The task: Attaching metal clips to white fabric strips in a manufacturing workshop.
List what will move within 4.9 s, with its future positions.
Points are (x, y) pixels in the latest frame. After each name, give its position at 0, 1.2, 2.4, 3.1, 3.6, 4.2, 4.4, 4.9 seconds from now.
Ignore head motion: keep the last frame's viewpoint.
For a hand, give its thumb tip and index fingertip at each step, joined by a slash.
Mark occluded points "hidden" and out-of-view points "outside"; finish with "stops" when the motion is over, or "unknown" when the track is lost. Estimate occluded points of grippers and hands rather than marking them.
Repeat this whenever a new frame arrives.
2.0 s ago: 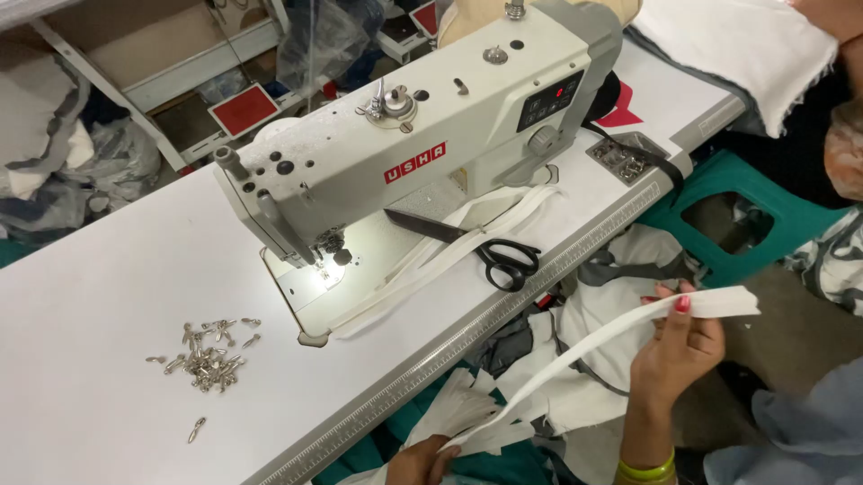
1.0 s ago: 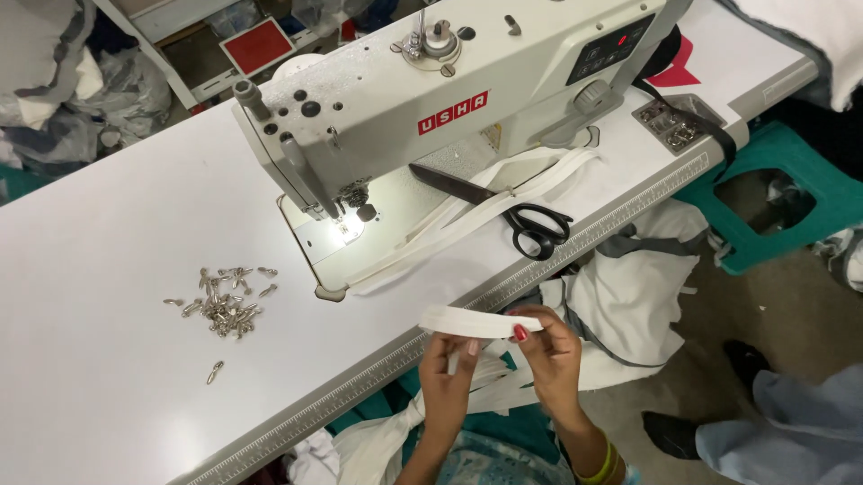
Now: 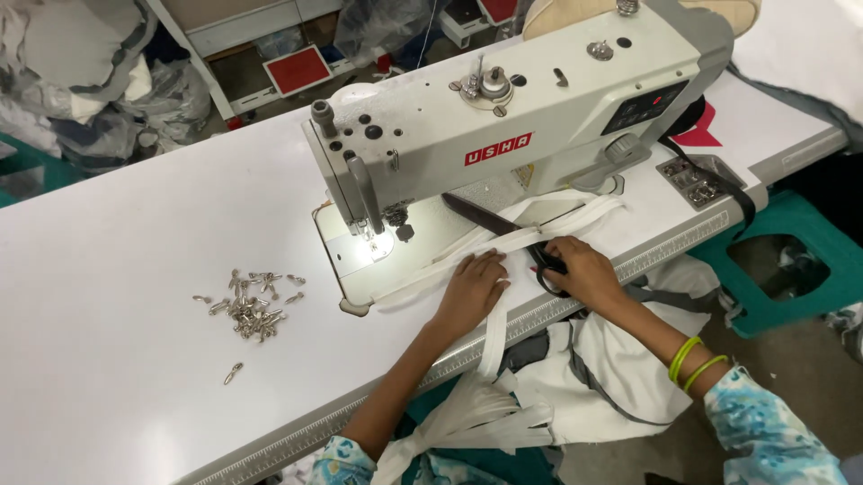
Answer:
black tailor scissors: (523, 238) (567, 361) (574, 396) (518, 259) (503, 234) stops
white zipper strip: (496, 330) (470, 350) (485, 369) (504, 413) (466, 393) (458, 402) (457, 401) (560, 367)
loose bunch of white zippers with sliders: (499, 240) (500, 206) stops
left hand: (505, 286)/(503, 276) (499, 313)/(497, 312) (499, 349)/(498, 349) (506, 412)/(508, 403) (461, 399)/(459, 387) (455, 406)/(454, 393) (450, 395)/(456, 394) (369, 374)/(370, 365)
right hand: (549, 274)/(553, 248) (597, 411)/(600, 396) (588, 433)/(600, 425) (527, 292)/(555, 286) (498, 371)/(487, 344) (466, 408)/(465, 399) (468, 408)/(467, 399) (603, 365)/(605, 369)

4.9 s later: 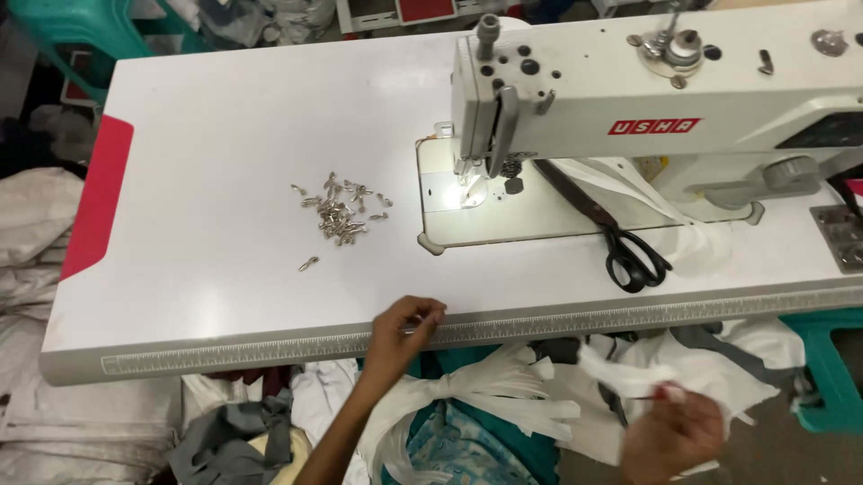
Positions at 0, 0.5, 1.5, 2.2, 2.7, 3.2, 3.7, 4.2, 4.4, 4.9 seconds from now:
white zipper strip: (623, 376) (451, 406) (537, 356) (539, 357) (539, 357) (536, 359) (530, 369) (534, 364) (537, 361) (540, 358)
metal zipper slider: hidden hidden (531, 353) (539, 353) (545, 344) (542, 355) (538, 366) (542, 363) stops
left hand: (437, 315)/(439, 307) (356, 204)/(354, 200) (524, 361)/(534, 344) (526, 367)/(531, 349) (542, 413)/(541, 380) (534, 361)/(525, 353) (531, 377)/(524, 368) (535, 368)/(527, 361) (539, 367)/(531, 359) (542, 361)/(534, 356)
right hand: (674, 390)/(673, 395) (464, 413)/(466, 401) (535, 359)/(539, 349) (540, 361)/(543, 354) (562, 356)/(548, 341) (558, 355)/(538, 343) (550, 359)/(541, 356) (555, 359)/(549, 349) (557, 358)/(555, 353) (562, 357)/(557, 357)

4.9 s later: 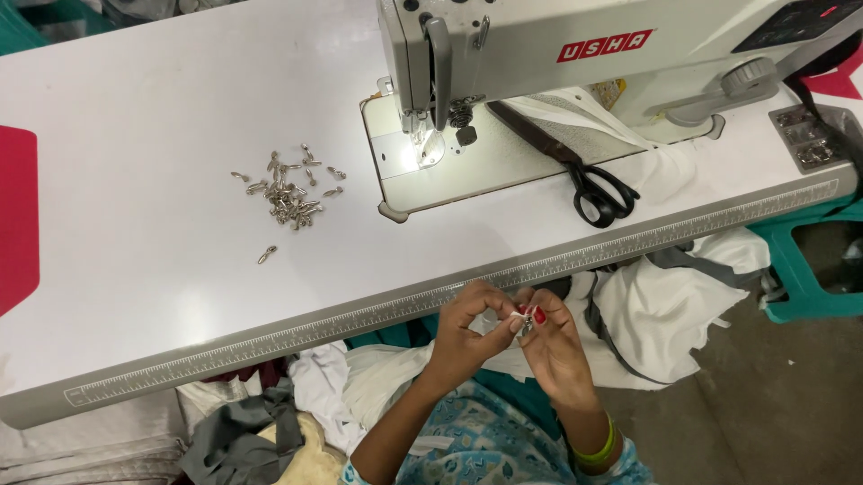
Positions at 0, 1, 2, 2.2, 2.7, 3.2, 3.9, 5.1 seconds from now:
white zipper strip: (516, 319) (515, 324) (650, 156) (562, 146) stops
white zipper strip: hidden hidden hidden hidden hidden (493, 314) (531, 302) (580, 274)
metal zipper slider: (526, 322) (517, 344) (650, 161) (602, 154) stops
left hand: (519, 321)/(510, 317) (511, 349)/(499, 342) (466, 200)/(474, 192) (477, 189)/(484, 173) (474, 322)/(469, 318) (481, 318)/(475, 313) (507, 325)/(509, 316) (510, 325)/(508, 303)
right hand: (538, 314)/(534, 314) (526, 317)/(540, 342) outside/(849, 144) (816, 146)/(799, 136) (600, 304)/(567, 317) (509, 322)/(497, 330) (528, 317)/(529, 298) (598, 264)/(606, 259)

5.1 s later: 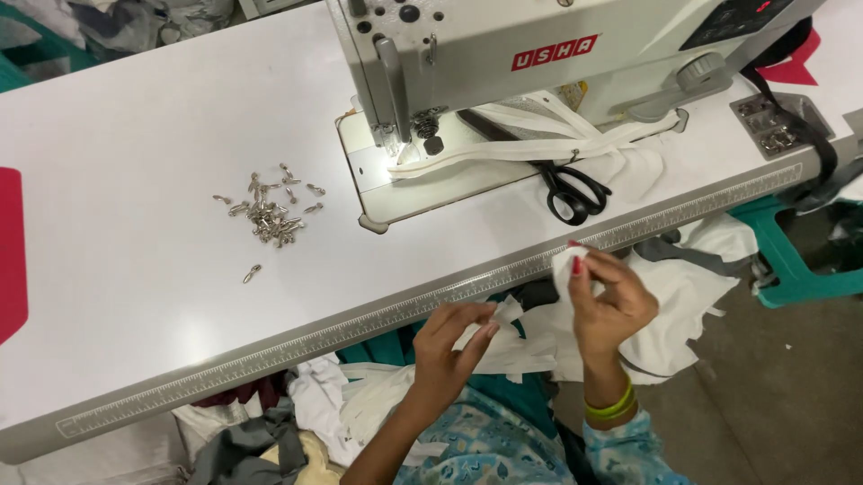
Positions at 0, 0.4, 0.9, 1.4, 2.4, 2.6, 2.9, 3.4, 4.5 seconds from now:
white zipper strip: (560, 272) (475, 299) (450, 324) (513, 305) (473, 312) (472, 313) (472, 323) (480, 318) (481, 329)
metal zipper slider: hidden hidden hidden hidden (468, 306) (467, 309) (468, 320) (486, 316) (491, 326)
left hand: (496, 327)/(492, 306) (462, 302)/(456, 279) (445, 327)/(443, 322) (298, 204)/(293, 199) (465, 322)/(466, 302) (466, 327)/(465, 307) (474, 336)/(468, 315) (474, 325)/(466, 319) (480, 330)/(474, 325)
right hand: (577, 261)/(585, 256) (484, 305)/(488, 293) (459, 325)/(462, 321) (529, 297)/(536, 286) (482, 321)/(480, 314) (482, 322)/(482, 316) (485, 321)/(485, 315) (499, 314)/(490, 310) (500, 314)/(494, 315)

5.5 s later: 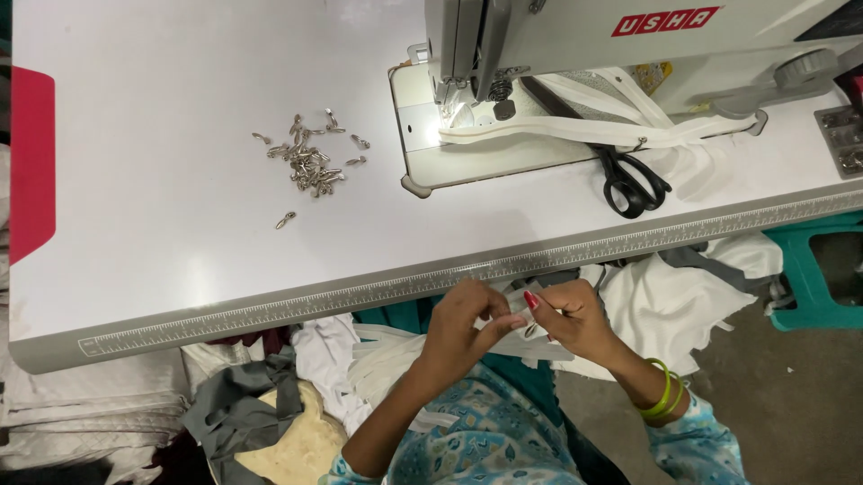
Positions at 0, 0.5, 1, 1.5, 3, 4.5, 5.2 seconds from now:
white zipper strip: (520, 307) (543, 328) (535, 337) (542, 323) (537, 328) (545, 359) (558, 345)
metal zipper slider: (530, 327) (506, 330) (530, 335) (548, 327) (546, 330) (546, 392) (558, 351)
left hand: (523, 323)/(505, 308) (506, 334)/(507, 350) (523, 338)/(522, 352) (546, 344)/(538, 349) (538, 328)/(534, 320) (542, 402)/(525, 405) (554, 349)/(552, 365)
right hand: (531, 299)/(543, 327) (589, 318)/(595, 345) (544, 337)/(533, 322) (558, 329)/(553, 319) (555, 321)/(551, 322) (552, 392)/(585, 397) (570, 339)/(570, 339)

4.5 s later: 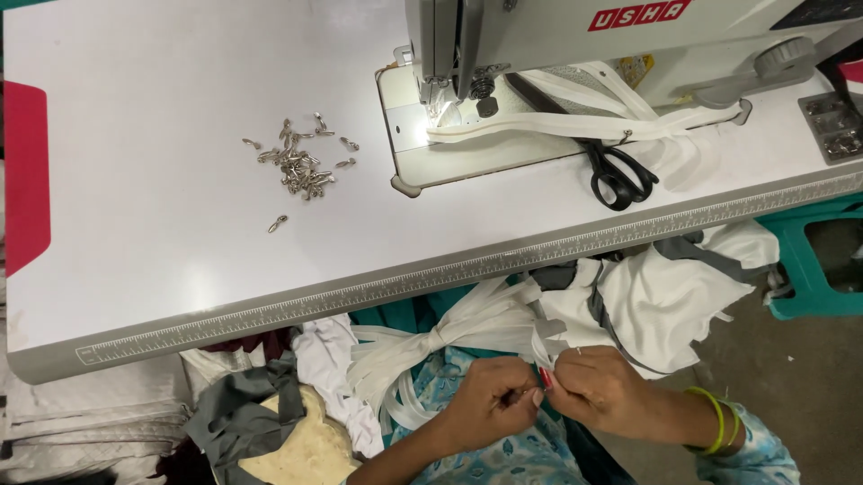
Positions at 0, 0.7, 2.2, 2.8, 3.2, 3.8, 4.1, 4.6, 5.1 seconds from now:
white zipper strip: (539, 353) (551, 339) (601, 145) stops
white zipper strip: hidden hidden hidden (526, 309) (547, 296) (579, 293) (537, 309) (486, 315) (426, 314)
metal zipper slider: (541, 385) (551, 344) (684, 129) stops
left hand: (538, 396)/(520, 399) (548, 342)/(546, 358) (511, 178)/(527, 156) (482, 311)/(488, 299) (482, 324)/(481, 302) (540, 303)/(543, 274) (532, 309)/(540, 292) (456, 301)/(460, 294) (192, 317)/(204, 308)
right hand: (547, 385)/(579, 389) (563, 332)/(563, 332) outside/(861, 121) (516, 317)/(504, 312) (621, 303)/(610, 306) (564, 313)/(566, 293) (527, 326)/(533, 308) (500, 334)/(497, 318) (599, 299)/(600, 288)

